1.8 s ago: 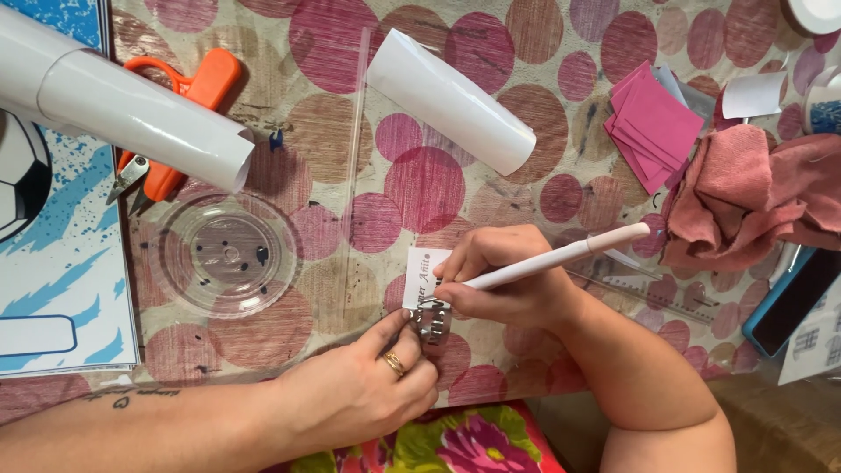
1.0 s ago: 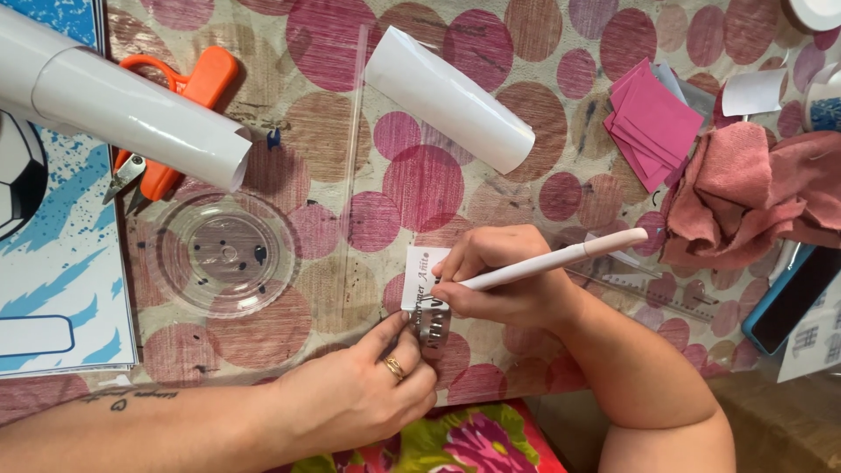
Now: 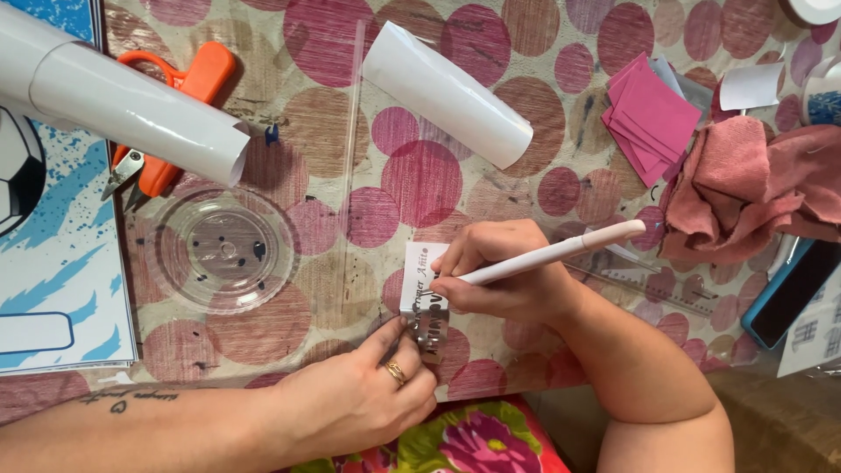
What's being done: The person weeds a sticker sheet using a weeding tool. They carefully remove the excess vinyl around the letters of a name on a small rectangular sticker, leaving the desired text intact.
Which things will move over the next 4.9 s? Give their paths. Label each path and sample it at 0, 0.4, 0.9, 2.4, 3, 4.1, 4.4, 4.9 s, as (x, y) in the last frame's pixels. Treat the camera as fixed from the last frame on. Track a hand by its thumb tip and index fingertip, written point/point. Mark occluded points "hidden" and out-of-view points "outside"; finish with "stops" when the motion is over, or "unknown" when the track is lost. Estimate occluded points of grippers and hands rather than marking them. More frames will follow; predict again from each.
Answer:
white and pink weeding tool: (543, 255) (543, 254) (544, 255) (543, 254) (546, 250) (540, 274) stops
left hand: (412, 396)/(427, 377) (411, 400)/(424, 379) (411, 405)/(425, 384) (411, 418)/(418, 399) (417, 416)/(418, 401) stops
right hand: (435, 287)/(480, 281) (434, 287)/(478, 281) (434, 287)/(478, 281) (434, 286)/(478, 280) (439, 289)/(480, 283) (428, 314)/(465, 302) stops

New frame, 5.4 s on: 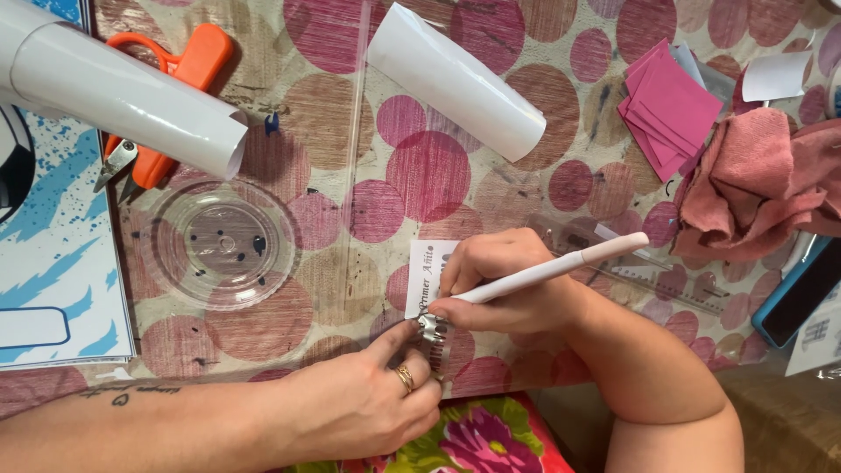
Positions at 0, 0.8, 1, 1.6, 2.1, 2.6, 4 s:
white and pink weeding tool: (547, 269) (545, 275) (545, 273) (550, 262) (570, 224) (585, 216) (569, 258)
small name sticker with silver vinyl: (428, 293) (429, 293) (429, 293) (429, 294) (433, 290) (431, 271) (428, 288)
left hand: (421, 412)/(424, 400) (421, 412)/(428, 399) (421, 414)/(425, 400) (422, 411)/(423, 401) (432, 367)/(440, 359) (427, 308)/(442, 308) (420, 257)/(426, 265)
right hand: (432, 308)/(472, 301) (430, 312)/(470, 300) (430, 310)/(469, 301) (437, 302)/(478, 292) (458, 262)/(491, 264) (478, 230)/(502, 241) (509, 255)/(474, 207)

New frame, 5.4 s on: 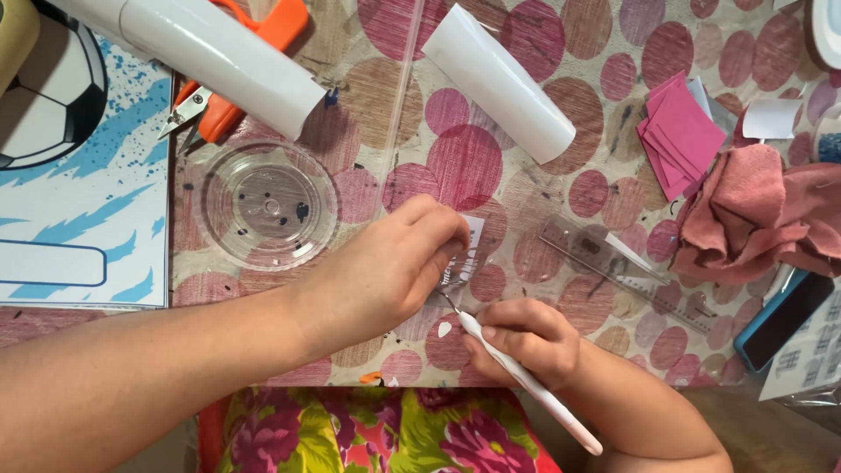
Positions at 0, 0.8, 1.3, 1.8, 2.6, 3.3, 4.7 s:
white and pink weeding tool: (524, 377) (522, 375) (518, 381) (515, 384) (517, 300) (516, 292) (564, 304)
left hand: (452, 252)/(466, 243) (452, 254)/(464, 244) (459, 257)/(470, 247) (457, 265)/(468, 256) (449, 309)/(468, 293) (436, 384)/(444, 374) (438, 386)/(441, 370)
right hand: (467, 342)/(490, 333) (464, 340)/(485, 332) (463, 339)/(486, 336) (461, 339)/(483, 338) (480, 274)/(468, 241) (479, 267)/(468, 237) (468, 300)/(489, 288)

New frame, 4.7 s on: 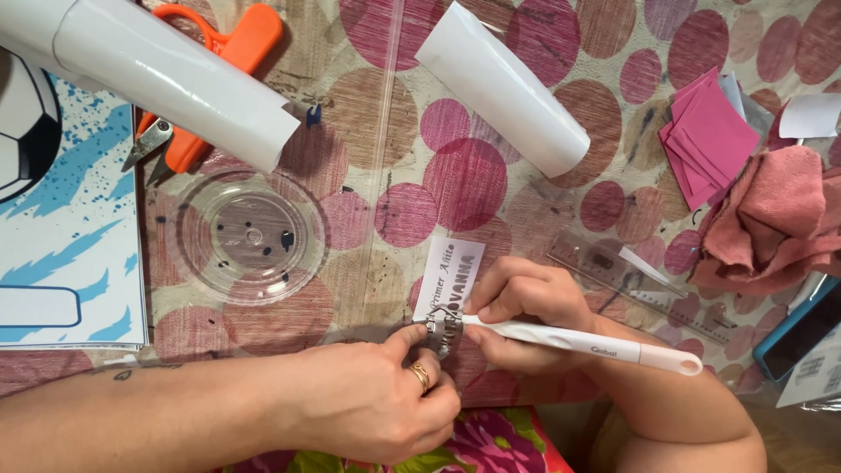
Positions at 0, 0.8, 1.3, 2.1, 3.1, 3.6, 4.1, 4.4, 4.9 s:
white and pink weeding tool: (573, 340) (572, 339) (571, 340) (571, 340) (573, 341) (575, 339) (581, 350) (538, 338) (533, 331)
right hand: (469, 330)/(492, 319) (468, 332)/(489, 320) (466, 330)/(492, 320) (468, 330)/(489, 320) (468, 331)/(492, 321) (469, 330)/(494, 319) (529, 359)/(513, 277) (477, 308)/(480, 279) (476, 300)/(478, 275)

